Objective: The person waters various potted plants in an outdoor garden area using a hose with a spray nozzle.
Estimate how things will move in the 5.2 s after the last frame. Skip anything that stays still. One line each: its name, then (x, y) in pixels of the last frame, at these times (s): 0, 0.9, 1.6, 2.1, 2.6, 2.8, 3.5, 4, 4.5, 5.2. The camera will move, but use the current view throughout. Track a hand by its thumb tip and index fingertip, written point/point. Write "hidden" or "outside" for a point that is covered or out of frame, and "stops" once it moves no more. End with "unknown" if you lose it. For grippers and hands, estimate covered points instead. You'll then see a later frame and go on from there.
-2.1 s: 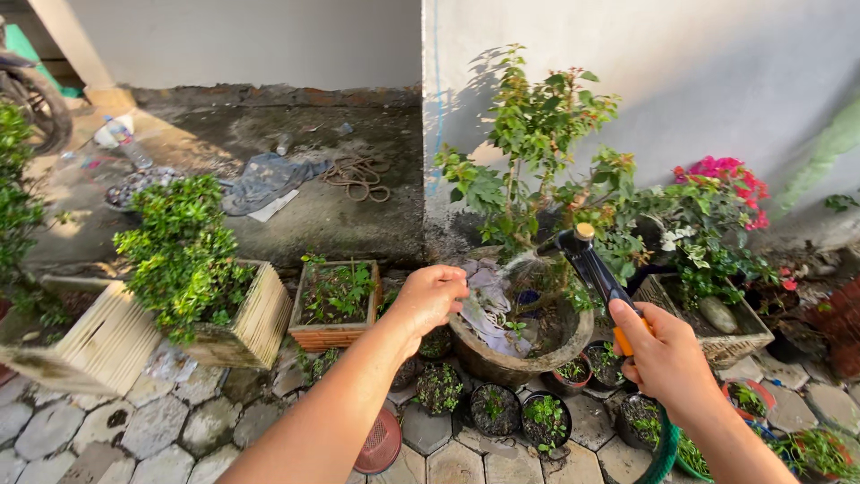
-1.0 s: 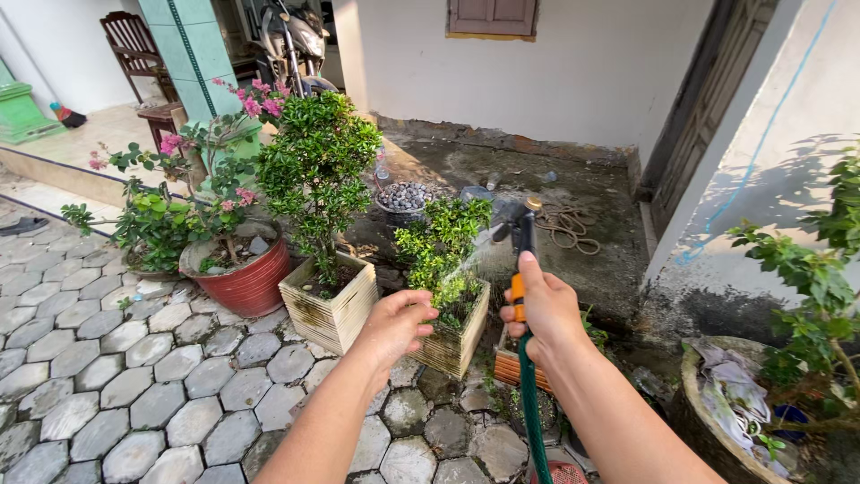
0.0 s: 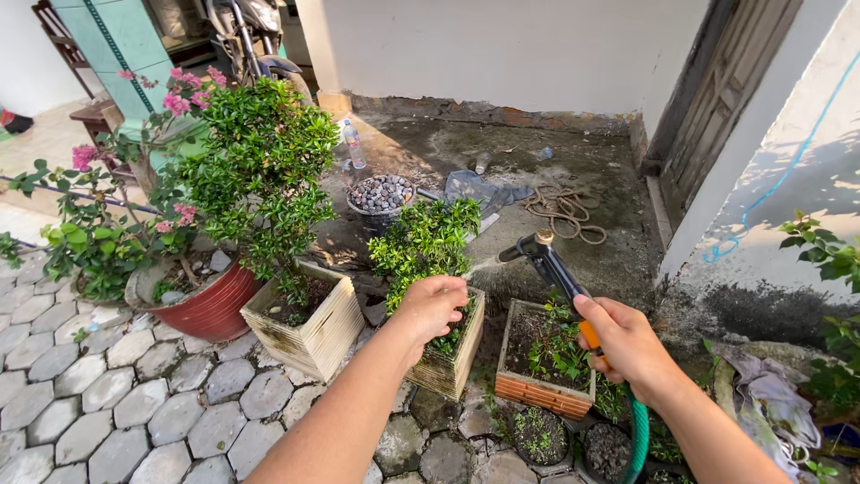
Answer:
green garden hose with black and orange spray nozzle: (564, 282) (577, 306) (578, 307) (557, 311) (567, 315) (566, 312) (570, 312) (571, 310) (556, 326) (560, 311)
left hand: (463, 297)/(465, 287) (474, 308)/(474, 302) (470, 314)/(469, 308) (458, 311)/(458, 305) (471, 317)/(469, 310) (469, 320)/(467, 314) (472, 316)/(471, 308) (470, 314)/(469, 306) (467, 314)/(468, 308) (458, 314)/(458, 307)
right hand: (580, 298)/(577, 323) (592, 324)/(582, 344) (593, 326)/(587, 351) (575, 329)/(576, 360) (581, 336)/(583, 365) (581, 333)/(586, 366) (584, 331)/(588, 364) (586, 333)/(593, 368) (574, 343)/(579, 373) (575, 330)/(580, 361)

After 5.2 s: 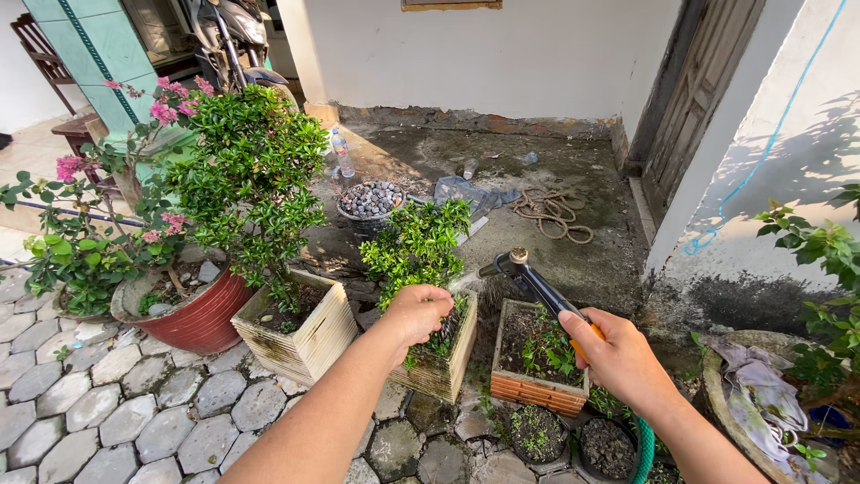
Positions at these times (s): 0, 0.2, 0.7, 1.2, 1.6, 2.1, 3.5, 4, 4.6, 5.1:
green garden hose with black and orange spray nozzle: (548, 296) (546, 294) (544, 309) (553, 303) (551, 305) (553, 306) (532, 309) (521, 295) (496, 275) (341, 251)
left hand: (450, 306)/(450, 300) (450, 303)/(449, 298) (451, 318)/(449, 314) (444, 313)/(445, 306) (447, 314)/(448, 310) (442, 317)/(443, 311) (437, 312)/(436, 306) (421, 310)/(423, 304) (365, 299)/(370, 293) (269, 297)/(278, 291)
right hand: (564, 312)/(570, 343) (562, 312)/(569, 342) (562, 326)/(570, 355) (565, 320)/(573, 350) (565, 323)/(574, 355) (568, 325)/(575, 357) (547, 326)/(560, 363) (535, 313)/(545, 348) (508, 291)/(524, 326) (352, 262)/(366, 290)

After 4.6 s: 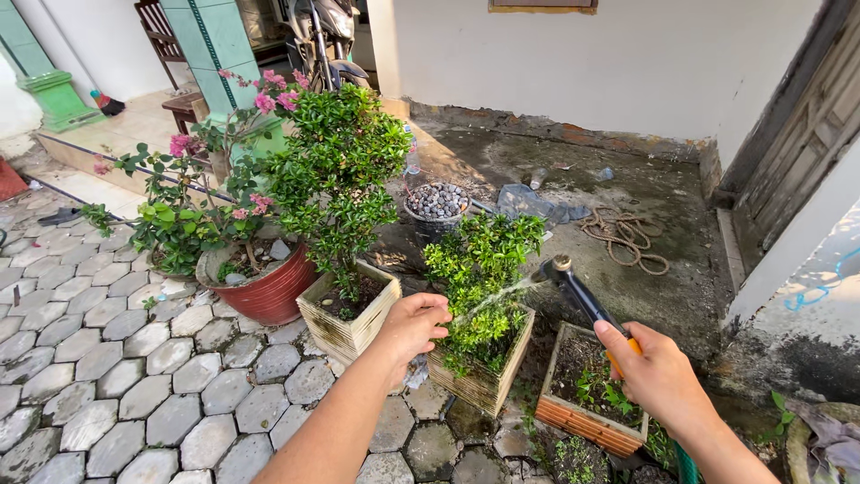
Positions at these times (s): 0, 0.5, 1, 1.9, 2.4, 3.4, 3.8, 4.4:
green garden hose with black and orange spray nozzle: (589, 307) (431, 261) (346, 225) (388, 247) (377, 245) (370, 254) (354, 261) (390, 260)
left hand: (444, 311)/(447, 304) (350, 295)/(357, 288) (283, 288)/(292, 283) (254, 294)/(262, 291) (249, 289)/(262, 287) (261, 293)/(273, 289) (260, 298)/(272, 293) (294, 285)/(306, 280)
right hand: (601, 326)/(615, 367) (442, 274)/(451, 305) (347, 228)/(351, 257) (392, 254)/(401, 279) (383, 258)/(394, 285) (374, 269)/(386, 291) (361, 275)/(372, 299) (393, 275)/(404, 297)

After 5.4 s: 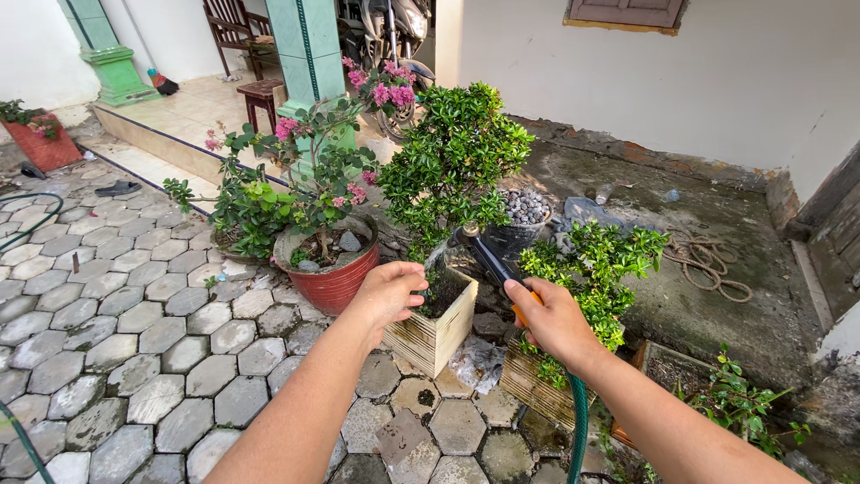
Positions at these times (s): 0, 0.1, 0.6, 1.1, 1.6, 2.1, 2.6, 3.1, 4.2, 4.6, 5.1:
green garden hose with black and orange spray nozzle: (499, 272) (490, 269) (485, 266) (506, 280) (527, 271) (518, 273) (499, 274) (488, 274) (529, 274) (514, 279) (506, 277)
right hand: (509, 284)/(513, 308) (501, 283)/(503, 305) (495, 282)/(498, 305) (519, 293)/(522, 315) (535, 286)/(539, 309) (525, 287)/(529, 309) (510, 289)/(513, 312) (500, 290)/(500, 310) (539, 289)/(543, 315) (525, 294)/(528, 320) (517, 293)/(522, 319)

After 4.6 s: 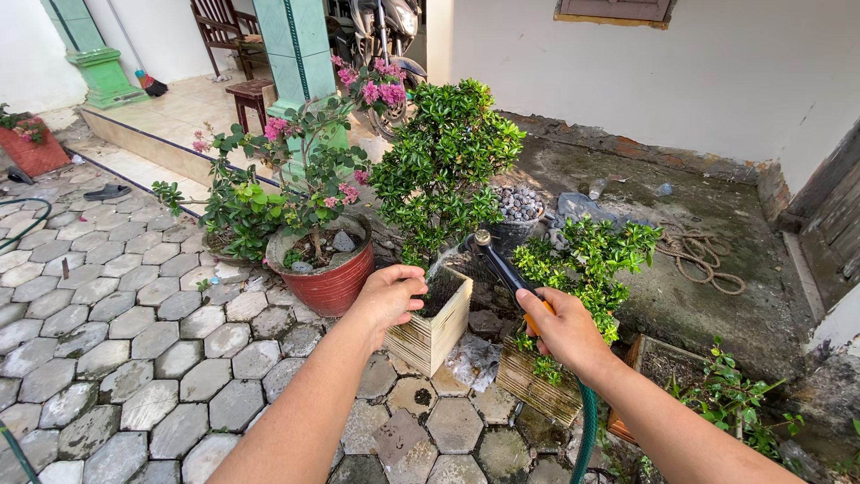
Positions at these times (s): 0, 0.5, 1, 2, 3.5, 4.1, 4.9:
green garden hose with black and orange spray nozzle: (509, 277) (501, 276) (495, 273) (385, 181) (345, 187) (338, 199) (337, 206)
left hand: (420, 284)/(425, 276) (412, 283)/(416, 275) (390, 273)/(394, 265) (289, 233)/(294, 227) (279, 200)/(286, 198) (273, 206)/(279, 205) (294, 206)/(300, 205)
right hand: (520, 292)/(524, 318) (513, 291)/(518, 317) (505, 286)/(511, 313) (393, 191)/(397, 214) (346, 190)/(351, 209) (340, 204)/(346, 224) (339, 211)/(344, 230)

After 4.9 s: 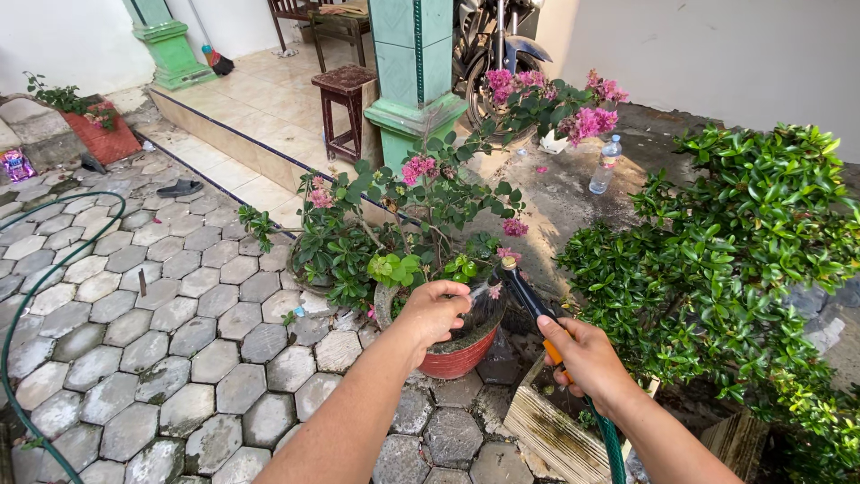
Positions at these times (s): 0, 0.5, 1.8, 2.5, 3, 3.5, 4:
green garden hose with black and orange spray nozzle: (533, 305) (534, 301) (524, 301) (549, 314) (562, 319) (515, 320) (554, 302)
left hand: (469, 304)/(468, 293) (462, 318)/(461, 311) (437, 297)/(439, 292) (455, 321)/(455, 314) (456, 318)/(455, 310) (427, 316)/(426, 307) (466, 303)/(463, 297)
right hand: (542, 319)/(544, 346) (547, 317)/(550, 338) (531, 315)/(535, 340) (562, 330)/(567, 360) (574, 334)/(580, 363) (529, 335)/(531, 362) (565, 321)/(572, 352)

